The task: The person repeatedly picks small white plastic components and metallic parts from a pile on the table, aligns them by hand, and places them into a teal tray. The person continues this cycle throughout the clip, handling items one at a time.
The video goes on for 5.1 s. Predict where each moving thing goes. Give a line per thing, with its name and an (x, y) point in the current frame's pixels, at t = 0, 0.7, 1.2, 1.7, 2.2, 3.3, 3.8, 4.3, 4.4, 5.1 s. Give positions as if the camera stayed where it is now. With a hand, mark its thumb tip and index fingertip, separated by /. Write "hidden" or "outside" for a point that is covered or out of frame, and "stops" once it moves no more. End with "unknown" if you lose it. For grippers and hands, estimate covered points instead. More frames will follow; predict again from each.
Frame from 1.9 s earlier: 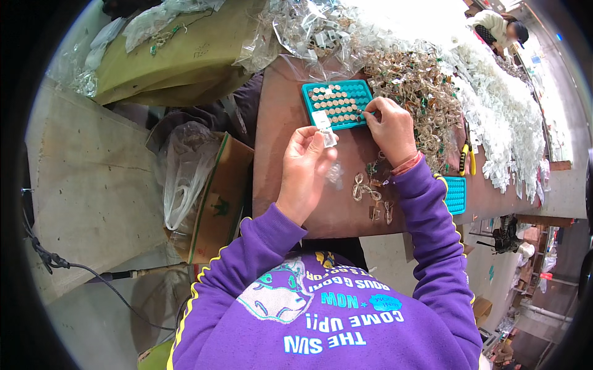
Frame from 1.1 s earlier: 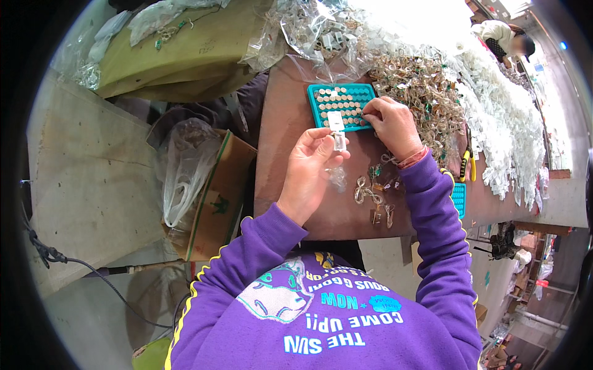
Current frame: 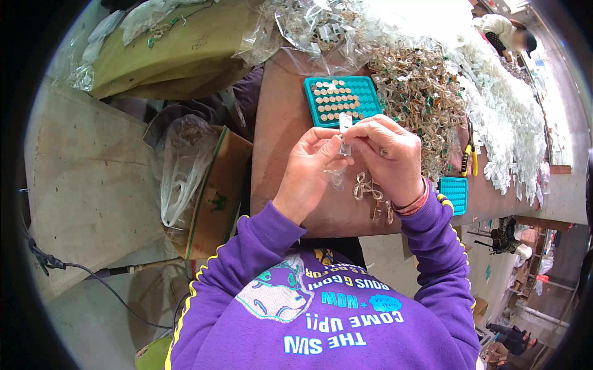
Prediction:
white plastic battery case with coiled wire: (346, 135) (333, 128) (342, 135) (335, 132) (341, 145) (320, 128) (328, 132) (330, 134) (330, 134) (346, 149)
small clear plastic tab: hidden hidden hidden hidden hidden hidden hidden (351, 168) (352, 166) (356, 149)
left hand: (333, 137)/(337, 133) (321, 131)/(327, 127) (331, 138)/(332, 135) (323, 135)/(326, 134) (327, 135)/(340, 130) (309, 126)/(314, 115) (318, 129)/(322, 119) (319, 130)/(326, 123) (317, 129)/(325, 123) (336, 140)/(343, 136)
right hand: (352, 142)/(350, 132) (365, 116)/(366, 111) (351, 141)/(351, 133) (343, 151)/(338, 134) (344, 141)/(347, 130) (359, 175)/(359, 171) (352, 185)/(351, 180) (360, 169)/(363, 166) (361, 169)/(364, 166) (361, 150)/(363, 146)

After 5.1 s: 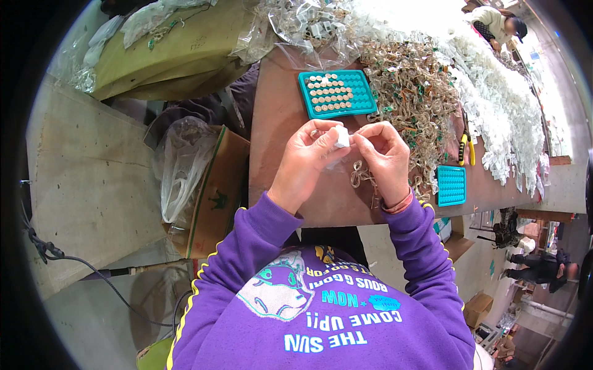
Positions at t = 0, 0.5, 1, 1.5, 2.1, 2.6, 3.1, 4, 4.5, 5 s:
white plastic battery case with coiled wire: (341, 138) (342, 137) (346, 141) (346, 147) (346, 148) (352, 158) hidden hidden hidden hidden
left hand: (331, 129)/(337, 125) (336, 129)/(339, 127) (337, 132)/(344, 130) (343, 139)/(347, 136) (341, 140)/(347, 138) (347, 154)/(353, 150) (364, 140)/(365, 128) (349, 107)/(351, 99) (341, 124)/(343, 112) (455, 70)/(457, 53)
right hand: (356, 139)/(358, 135) (366, 141)/(363, 134) (360, 135)/(360, 132) (355, 147)/(357, 141) (360, 149)/(359, 145) (361, 159)/(362, 152) (428, 188)/(425, 184) (437, 181)/(441, 178) (416, 180)/(425, 165) (502, 144)/(503, 151)

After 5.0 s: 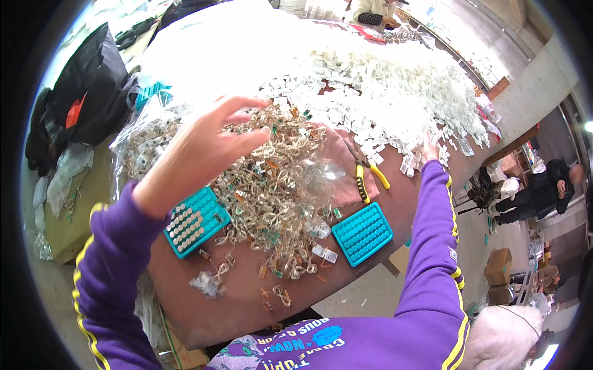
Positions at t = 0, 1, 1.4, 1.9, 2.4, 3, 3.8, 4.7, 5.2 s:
handful of white plastic cases: hidden (349, 115) (349, 97) (337, 84) (282, 152) (270, 199) stops
white hinged plastic battery case: hidden hidden hidden hidden hidden hidden (216, 247) (188, 276) (193, 298)
coiled wire with small green circuit board: hidden hidden hidden hidden hidden hidden (218, 275) (222, 289) (238, 305)
left hand: (259, 139)/(264, 108) (338, 125)/(322, 91) (350, 114)/(350, 80) (339, 94)/(331, 63) (282, 180)/(282, 119) (248, 250)/(247, 218) (208, 249)/(214, 242) (198, 270)/(205, 254) (214, 293)/(214, 283)
right hand: (424, 129)/(430, 133) (356, 94)/(358, 93) (355, 86)/(347, 85) (331, 74)/(338, 71) (291, 132)/(285, 115) (310, 131)/(291, 117) (265, 280)/(257, 273) (242, 301)/(228, 299) (252, 311)/(242, 307)

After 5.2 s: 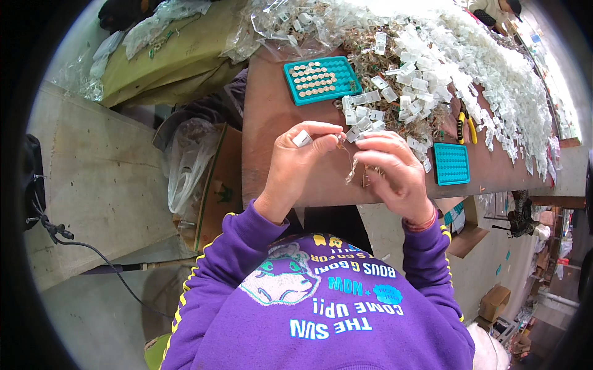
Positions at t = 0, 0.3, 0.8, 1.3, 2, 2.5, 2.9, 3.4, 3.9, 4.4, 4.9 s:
white hinged plastic battery case: (302, 139) (313, 151) (313, 144) (338, 145) (311, 151) (311, 155) (315, 164) (322, 174) (315, 160) (311, 157) (309, 136)
coiled wire with small green circuit board: (349, 162) (363, 166) (360, 167) (360, 172) (354, 160) (346, 167) (348, 195) (352, 198) (334, 197) (323, 185) (321, 165)
left hand: (334, 139)/(336, 131) (343, 149)/(340, 142) (318, 140)/(324, 126) (334, 158)/(330, 133) (343, 159)/(341, 145) (331, 159)/(346, 158) (349, 172)/(340, 161) (357, 178)/(348, 164) (347, 163)/(348, 165) (336, 159)/(343, 162) (333, 136)/(340, 141)
right hand: (365, 170)/(364, 159) (349, 160)/(353, 154) (363, 150)/(362, 143) (355, 156)/(351, 153) (352, 158)/(357, 148) (356, 166)/(354, 152) (352, 170)/(348, 160) (362, 162)/(357, 160) (357, 166)/(356, 159) (351, 166)/(349, 158) (349, 144)/(346, 136)

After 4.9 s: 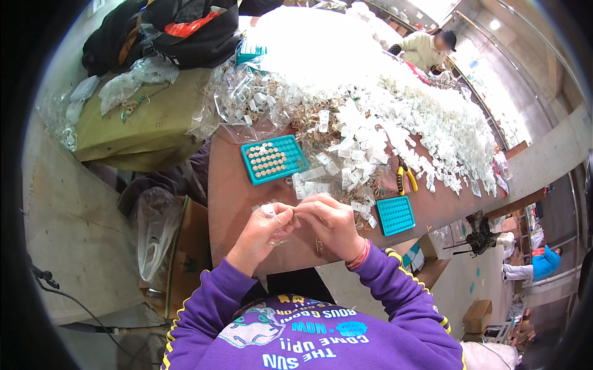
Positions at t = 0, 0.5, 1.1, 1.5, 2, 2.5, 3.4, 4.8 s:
white hinged plastic battery case: (268, 211) (267, 210) (270, 223) (271, 232) (280, 221) (284, 223) (307, 229) (277, 197)
coiled wire with small green circuit board: (280, 236) (279, 236) (292, 217) (306, 235) (306, 243) (301, 253) (311, 270) (285, 234)
left hand: (288, 210)/(294, 213) (286, 209)/(291, 214) (290, 220)/(290, 218) (276, 218)/(282, 213) (283, 229)/(279, 214) (286, 235)/(279, 229) (303, 244)/(298, 237) (267, 201)/(271, 202)
right hand: (302, 215)/(299, 209) (300, 212)/(299, 208) (295, 222)/(299, 217) (302, 229)/(305, 223) (304, 230)/(302, 226) (297, 236)/(292, 235) (302, 240)/(297, 237) (283, 220)/(281, 221)

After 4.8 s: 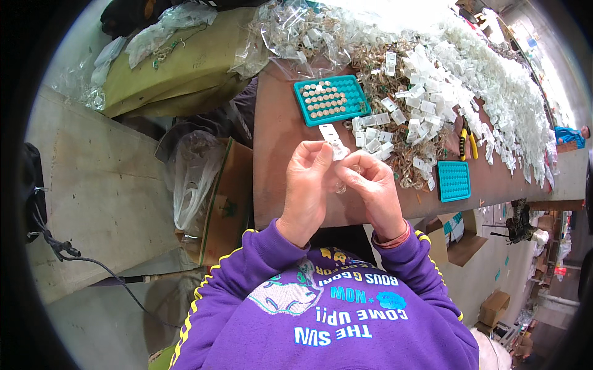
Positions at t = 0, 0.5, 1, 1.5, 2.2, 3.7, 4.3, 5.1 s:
white hinged plastic battery case: (334, 142) (308, 108) (307, 106) (313, 104) (329, 110) (331, 113) (323, 111) (342, 158)
left hand: (322, 146)/(326, 147) (301, 113)/(303, 111) (299, 110)/(301, 108) (301, 108)/(307, 105) (317, 115)/(321, 112) (320, 116)/(322, 113) (312, 117)/(318, 113) (328, 145)/(343, 142)
right hand: (339, 170)/(336, 170) (351, 99)/(352, 98) (350, 97)/(352, 96) (349, 90)/(348, 88) (338, 120)/(334, 114) (343, 116)/(338, 107) (333, 130)/(322, 115) (345, 169)/(344, 145)

